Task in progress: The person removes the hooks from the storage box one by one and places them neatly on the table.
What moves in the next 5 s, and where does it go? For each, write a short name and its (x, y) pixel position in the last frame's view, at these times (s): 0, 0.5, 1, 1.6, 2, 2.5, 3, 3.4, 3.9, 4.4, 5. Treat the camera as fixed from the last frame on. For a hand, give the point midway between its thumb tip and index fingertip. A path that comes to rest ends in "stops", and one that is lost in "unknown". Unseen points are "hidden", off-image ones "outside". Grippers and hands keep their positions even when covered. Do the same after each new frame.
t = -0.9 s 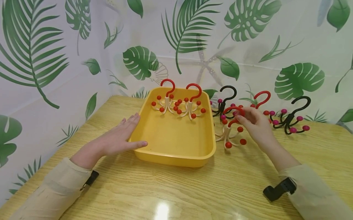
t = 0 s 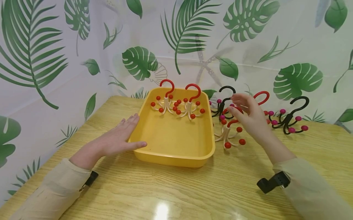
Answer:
red and cream multi-prong hook: (189, 105) (189, 105) (189, 105) (189, 105) (189, 105) (188, 104) (189, 102) (190, 105) (199, 107) (228, 109) (259, 117)
right hand: (231, 103) (208, 96) (197, 93) (196, 96) (196, 97) (196, 98) (196, 95) (199, 92) (210, 91) (243, 92) (275, 95)

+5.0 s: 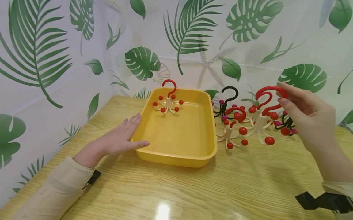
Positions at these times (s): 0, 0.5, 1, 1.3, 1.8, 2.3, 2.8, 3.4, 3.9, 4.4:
red and cream multi-prong hook: (262, 118) (277, 127) (272, 134) (269, 135) stops
right hand: (278, 95) (286, 105) (280, 114) (278, 116) (277, 117) (274, 114) (247, 89) (190, 80) (179, 82) (183, 92)

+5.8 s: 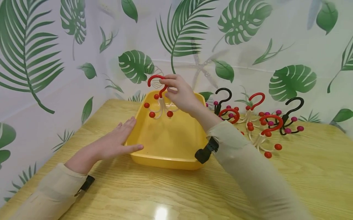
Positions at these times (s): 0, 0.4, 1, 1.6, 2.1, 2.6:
red and cream multi-prong hook: (161, 100) (180, 107) (232, 123) (267, 136) (302, 141) hidden
right hand: (169, 90) (188, 91) (245, 107) (282, 118) (312, 115) unknown

